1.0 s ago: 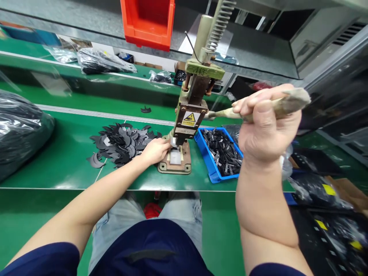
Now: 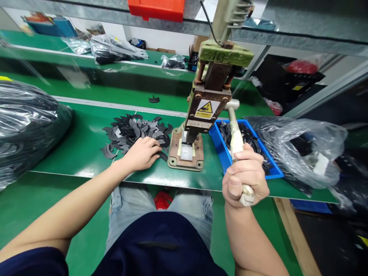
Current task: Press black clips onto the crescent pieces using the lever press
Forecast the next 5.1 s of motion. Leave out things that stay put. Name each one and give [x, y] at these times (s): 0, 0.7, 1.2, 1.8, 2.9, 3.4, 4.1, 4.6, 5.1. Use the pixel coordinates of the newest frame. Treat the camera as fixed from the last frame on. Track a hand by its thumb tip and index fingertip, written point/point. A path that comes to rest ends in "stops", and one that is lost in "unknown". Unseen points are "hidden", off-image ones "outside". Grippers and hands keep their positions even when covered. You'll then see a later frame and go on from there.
dark crescent piece: [162, 156] [163, 165] [162, 165] [162, 165] [183, 147] [183, 147] [186, 145] stops
left hand: [160, 154]/[161, 150] [161, 169]/[163, 161] [157, 168]/[164, 161] [158, 170]/[166, 162] [187, 141]/[180, 141] [190, 143]/[185, 141] [182, 134]/[178, 135] [108, 146]/[99, 143] [116, 148]/[108, 151]

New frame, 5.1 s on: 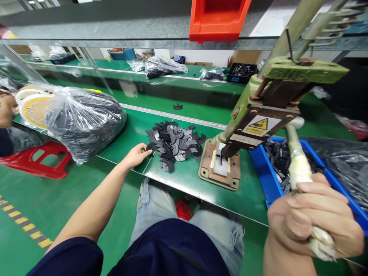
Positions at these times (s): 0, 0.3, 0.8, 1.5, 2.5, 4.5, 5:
cream press lever handle: [306, 192] [308, 197] [310, 197] [309, 197] outside outside outside
small black clip: [221, 156] [221, 156] [221, 156] [221, 156] [216, 159] [214, 187] [216, 161]
dark crescent piece: [221, 159] [221, 159] [221, 159] [221, 159] [216, 161] [213, 184] [215, 159]
dark crescent piece: [149, 149] [162, 145] [216, 153] [218, 151] [210, 153] [210, 183] hidden
left hand: [154, 151]/[147, 152] [163, 149]/[160, 149] [217, 155]/[211, 156] [219, 155]/[210, 155] [217, 156]/[204, 157] [208, 188]/[205, 185] [203, 190]/[199, 193]
right hand: [293, 213]/[291, 215] [297, 213]/[292, 217] [294, 211]/[294, 220] [299, 216]/[294, 221] outside [229, 189]/[226, 185] [275, 145]/[271, 141]

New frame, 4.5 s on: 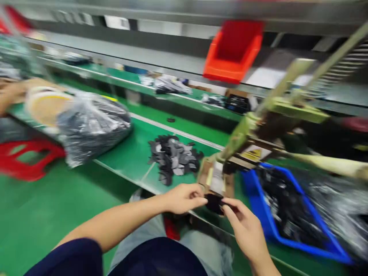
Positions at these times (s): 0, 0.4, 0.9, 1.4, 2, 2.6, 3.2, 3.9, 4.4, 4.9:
cream press lever handle: [328, 163] [328, 163] [328, 163] [328, 163] [328, 163] [328, 163] [328, 163] [328, 163] outside [298, 229]
small black clip: [214, 205] [217, 181] [220, 160] [222, 144] stops
dark crescent piece: [213, 202] [217, 179] [220, 159] [222, 143] stops
small black clip: hidden hidden hidden hidden hidden [310, 211] [220, 222] [222, 223] [220, 178] [220, 179]
left hand: [209, 205]/[205, 203] [202, 208]/[197, 210] [201, 208]/[197, 210] [201, 207]/[194, 212] [201, 210]/[192, 214] [201, 210]/[193, 214] [216, 225]/[217, 220] [208, 216]/[214, 217] [214, 177]/[217, 179] [214, 180]/[220, 181]
right hand: [228, 209]/[225, 205] [268, 173]/[264, 169] unknown

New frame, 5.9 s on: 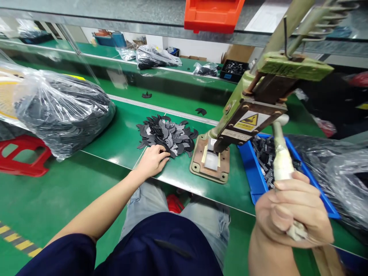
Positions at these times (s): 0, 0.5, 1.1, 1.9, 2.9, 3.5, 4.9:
dark crescent piece: hidden hidden [169, 161] [167, 161] [195, 152] [203, 145] [208, 156]
left hand: [168, 159]/[170, 155] [173, 155]/[173, 148] [157, 138]/[163, 142] [172, 166]/[171, 165] [197, 151]/[198, 150] [206, 149]/[200, 146] [215, 154]/[210, 153]

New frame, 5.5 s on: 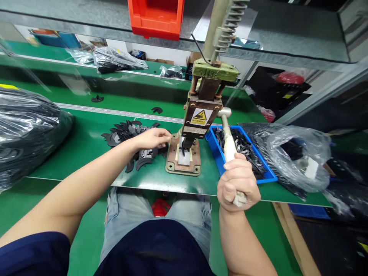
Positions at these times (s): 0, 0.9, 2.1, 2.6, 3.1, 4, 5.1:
cream press lever handle: [233, 165] [230, 162] [230, 162] [231, 163] [285, 115] [303, 101] [303, 101]
small black clip: [184, 150] [184, 150] [184, 150] [184, 150] [183, 148] [181, 171] [178, 167]
dark crescent piece: [183, 152] [183, 152] [183, 152] [183, 152] [182, 149] [176, 170] [178, 164]
dark crescent piece: [144, 162] [147, 161] [176, 142] [177, 141] [175, 144] [166, 164] [174, 164]
left hand: [172, 140]/[169, 142] [147, 165]/[147, 157] [182, 145]/[175, 145] [183, 146]/[172, 146] [182, 144]/[172, 147] [177, 166]/[164, 168] [179, 167]/[167, 175]
right hand: [226, 181]/[226, 187] [226, 181]/[227, 186] [227, 181]/[227, 186] [229, 181]/[230, 187] [285, 128]/[285, 115] [175, 171]/[176, 170] [179, 177]/[177, 176]

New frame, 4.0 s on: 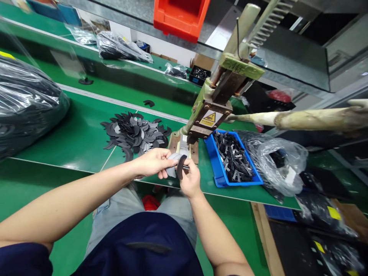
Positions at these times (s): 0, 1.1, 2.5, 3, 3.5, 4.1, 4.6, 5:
small black clip: [185, 167] [183, 163] hidden hidden [137, 99] stops
dark crescent piece: [181, 166] [183, 160] hidden hidden [137, 98] stops
small black clip: hidden hidden hidden hidden [237, 149] [188, 172] [173, 177] [173, 174]
left hand: [183, 162]/[168, 163] [184, 163]/[172, 170] [175, 172]/[168, 170] [177, 176]/[168, 173] [173, 174]/[166, 177] [177, 179]/[178, 170] [171, 182]/[174, 176] [170, 178]/[172, 175]

